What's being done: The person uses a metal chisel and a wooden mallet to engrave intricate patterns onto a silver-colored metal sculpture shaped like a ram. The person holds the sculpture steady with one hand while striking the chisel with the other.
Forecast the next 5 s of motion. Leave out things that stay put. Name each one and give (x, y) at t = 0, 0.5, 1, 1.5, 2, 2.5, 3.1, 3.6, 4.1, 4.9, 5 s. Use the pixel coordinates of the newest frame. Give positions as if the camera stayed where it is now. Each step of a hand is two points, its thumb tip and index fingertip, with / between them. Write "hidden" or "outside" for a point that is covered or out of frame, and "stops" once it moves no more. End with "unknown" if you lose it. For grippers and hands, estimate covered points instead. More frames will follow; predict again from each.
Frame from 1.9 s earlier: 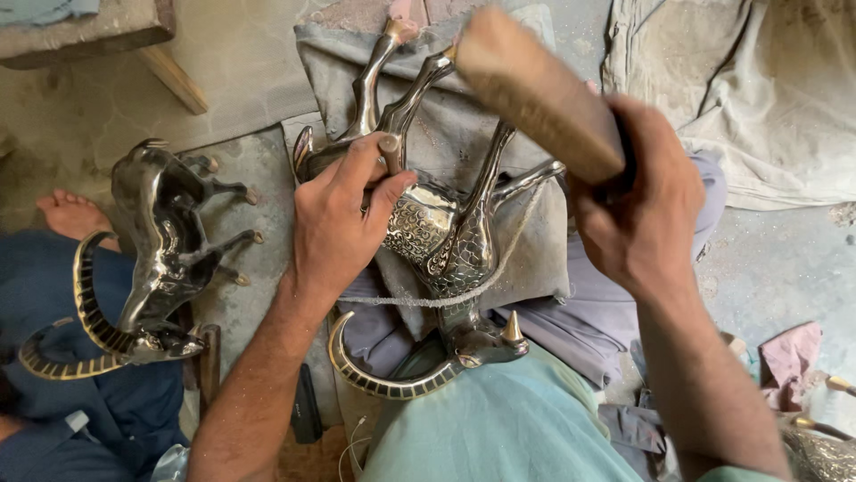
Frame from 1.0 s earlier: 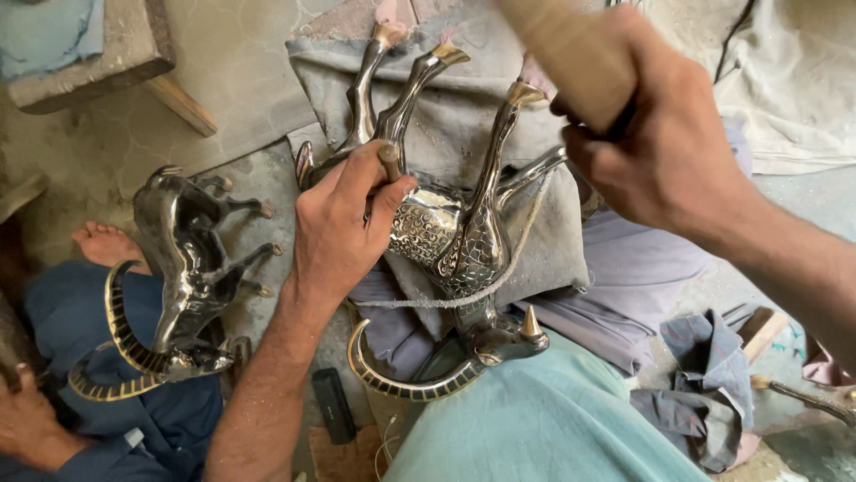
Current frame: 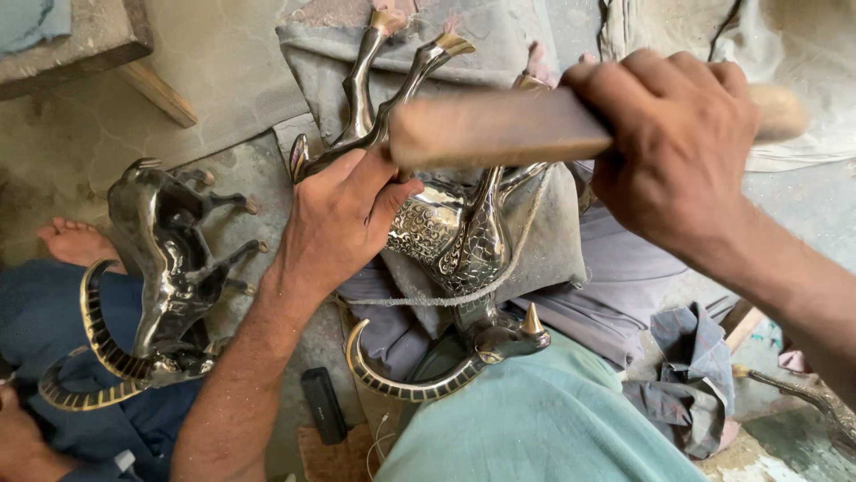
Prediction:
wooden mallet: (595, 123) (585, 135) (567, 144) (617, 147) (668, 144) (624, 179) (579, 121) (560, 163) (605, 118) (544, 163) (599, 110)
metal chisel: (403, 175) (405, 177) (421, 166) (429, 171) (431, 176) (366, 167) (385, 185) (390, 194) (404, 186) stops
left hand: (420, 185)/(403, 153) (420, 191)/(415, 150) (422, 192)/(424, 145) (428, 195)/(428, 152) (427, 203)/(429, 157) (390, 186)/(379, 143) (408, 195)/(395, 162) (405, 206)/(401, 175) (409, 211)/(408, 170) (402, 213)/(396, 170) (405, 212)/(398, 168)
right hand: (610, 120)/(584, 72) (598, 137)/(589, 89) (589, 156)/(589, 122) (580, 185)/(589, 153) (601, 215)/(611, 165) (607, 228)/(625, 178) (584, 180)/(596, 109) (584, 157)/(559, 107) (595, 151)/(569, 114) (575, 166)/(569, 124) (583, 175)/(572, 136)

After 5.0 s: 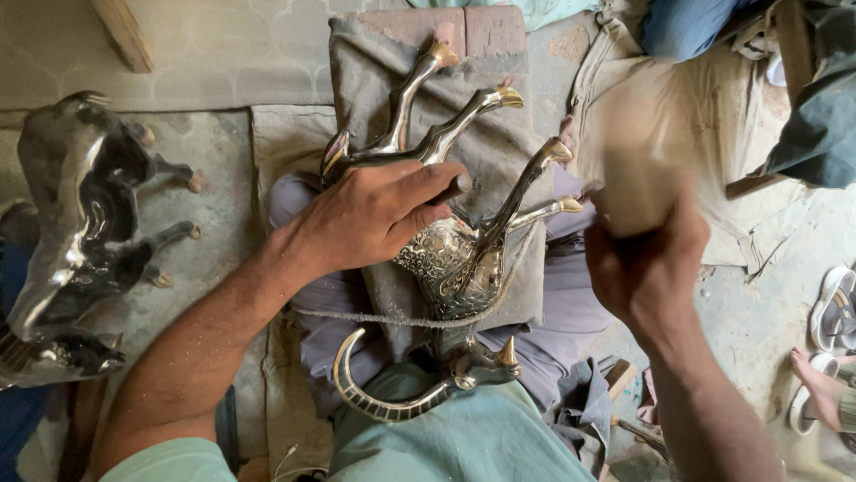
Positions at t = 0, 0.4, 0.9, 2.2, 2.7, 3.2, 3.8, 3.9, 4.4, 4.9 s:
wooden mallet: (637, 171) (662, 169) (593, 224) (556, 198) (568, 201) (572, 198) (561, 213) (494, 194) (577, 216) (543, 214)
metal chisel: (451, 189) (453, 187) (452, 185) hidden (370, 250) (372, 246) hidden hidden hidden hidden
left hand: (448, 214)/(459, 171) (448, 213)/(464, 167) (447, 212)/(459, 164) (397, 221)/(383, 221) (392, 225)/(370, 206) (396, 225)/(371, 207) (396, 226)/(381, 231) (394, 229)/(382, 229) (390, 232)/(383, 244) (393, 229)/(381, 223)
right hand: (607, 219)/(611, 186) (607, 224)/(624, 186) (615, 239)/(619, 203) (543, 182)/(483, 153) (545, 173)/(477, 149) (545, 173)/(496, 143) (538, 183)/(481, 152) (551, 185)/(506, 156) (548, 178)/(496, 160) (538, 189)/(516, 162)

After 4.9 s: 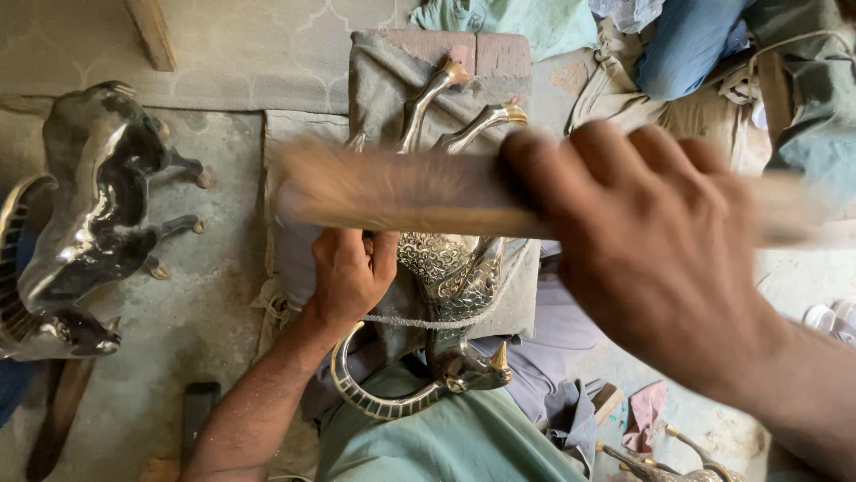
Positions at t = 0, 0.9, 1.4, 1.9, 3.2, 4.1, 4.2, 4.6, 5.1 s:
wooden mallet: (548, 197) (552, 203) (558, 209) (442, 165) (513, 185) (555, 183) (519, 188) (558, 182) (457, 198)
left hand: (391, 222)/(380, 215) (400, 220)/(390, 227) (400, 218)/(391, 210) (383, 224)/(378, 214) (392, 229)/(381, 218) (392, 235)/(384, 218) (397, 232)/(387, 221) (386, 242)/(380, 222) (389, 256)/(375, 239)
right hand: (544, 175)/(529, 145) (559, 190)/(525, 157) (570, 190)/(547, 161) (500, 191)/(502, 133) (510, 159)/(528, 149) (506, 160)/(529, 148) (507, 162)/(538, 151) (519, 165)/(525, 151) (493, 180)/(477, 149)

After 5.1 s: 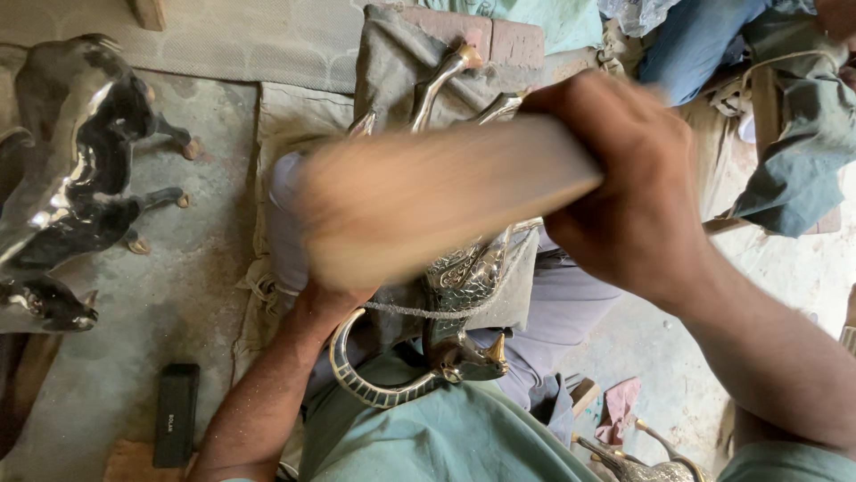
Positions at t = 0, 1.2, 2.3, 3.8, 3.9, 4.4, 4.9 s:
wooden mallet: (481, 185) (583, 225) (560, 300) (624, 209) (598, 233) (579, 235) (585, 250)
metal chisel: hidden hidden (423, 149) (486, 172) (488, 175) stops
left hand: (394, 243)/(380, 225) (404, 232)/(397, 204) (447, 179)/(435, 139) (479, 191)/(495, 158) (482, 195)/(498, 159) (472, 198)/(496, 166) (468, 191)/(500, 166)
right hand: (518, 168)/(508, 136) (555, 190)/(565, 174) (534, 320)/(563, 280) (595, 253)/(625, 216) (598, 254)/(629, 219) (580, 267)/(605, 224) (581, 273)/(613, 231)

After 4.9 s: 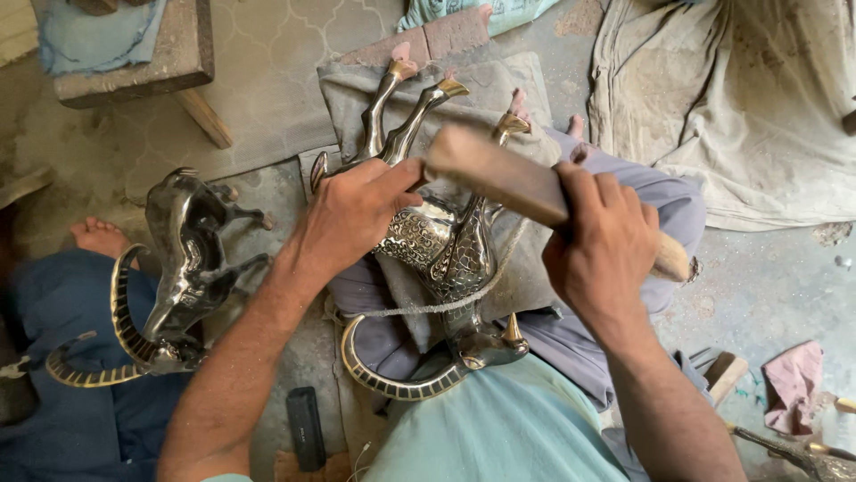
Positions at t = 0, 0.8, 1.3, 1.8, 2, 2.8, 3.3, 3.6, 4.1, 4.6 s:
wooden mallet: (555, 201) (509, 146) (528, 152) (517, 138) (520, 156) (556, 196) (483, 137) (481, 141) (535, 153) (525, 153)
metal chisel: (421, 178) (381, 190) (389, 189) (396, 188) (397, 187) (407, 182) (372, 191) (376, 188) (381, 197) (385, 195)
left hand: (410, 195)/(420, 164) (398, 198)/(381, 175) (399, 200)/(388, 176) (405, 200)/(392, 169) (404, 200)/(396, 168) (404, 193)/(409, 161) (392, 201)/(373, 179) (392, 200)/(375, 176) (398, 203)/(381, 181) (395, 203)/(383, 172)
right hand: (568, 225)/(573, 170) (534, 160)/(526, 120) (536, 145)/(517, 110) (538, 171)/(540, 136) (559, 169)/(542, 150) (567, 206)/(564, 168) (522, 173)/(496, 128) (522, 149)/(498, 104) (538, 149)/(503, 107) (529, 140)/(514, 111)

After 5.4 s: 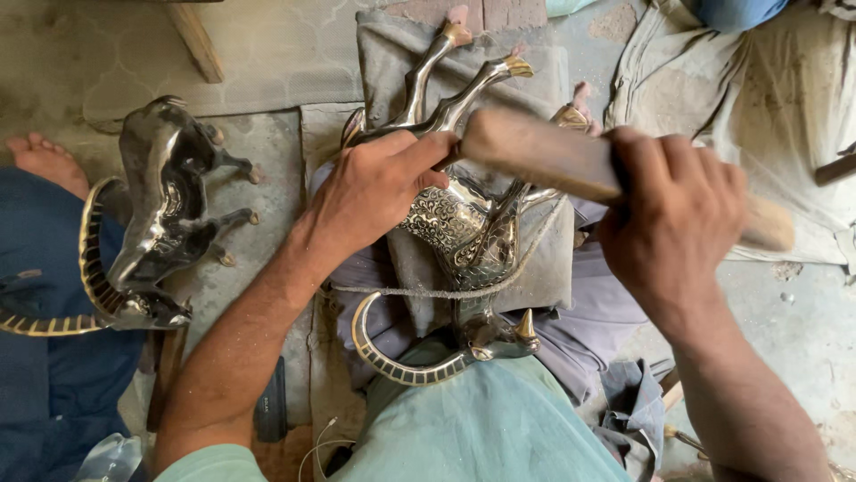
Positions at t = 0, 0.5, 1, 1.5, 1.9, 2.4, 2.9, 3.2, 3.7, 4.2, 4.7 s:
wooden mallet: (618, 177) (624, 78) (552, 147) (557, 128) (598, 174) (553, 139) (584, 178) (624, 209) (623, 121) (500, 69) (546, 93)
metal chisel: (449, 155) (410, 158) (422, 155) (433, 152) (420, 165) (433, 162) (447, 158) (405, 146) (382, 155) (381, 158) (389, 162)
left hand: (438, 171)/(453, 143) (428, 177)/(408, 147) (437, 178)/(419, 155) (439, 178)/(426, 143) (428, 183)/(419, 148) (433, 180)/(421, 138) (423, 176)/(444, 143) (425, 164)/(414, 133) (409, 171)/(384, 168) stops
right hand: (627, 174)/(631, 134) (591, 149)/(611, 68) (605, 155)/(566, 77) (609, 163)/(581, 89) (608, 178)/(597, 95) (598, 194)/(575, 126) (609, 194)/(625, 145) (616, 209)/(601, 161) (568, 99)/(533, 68) (571, 85)/(530, 46) (569, 107)/(531, 49)

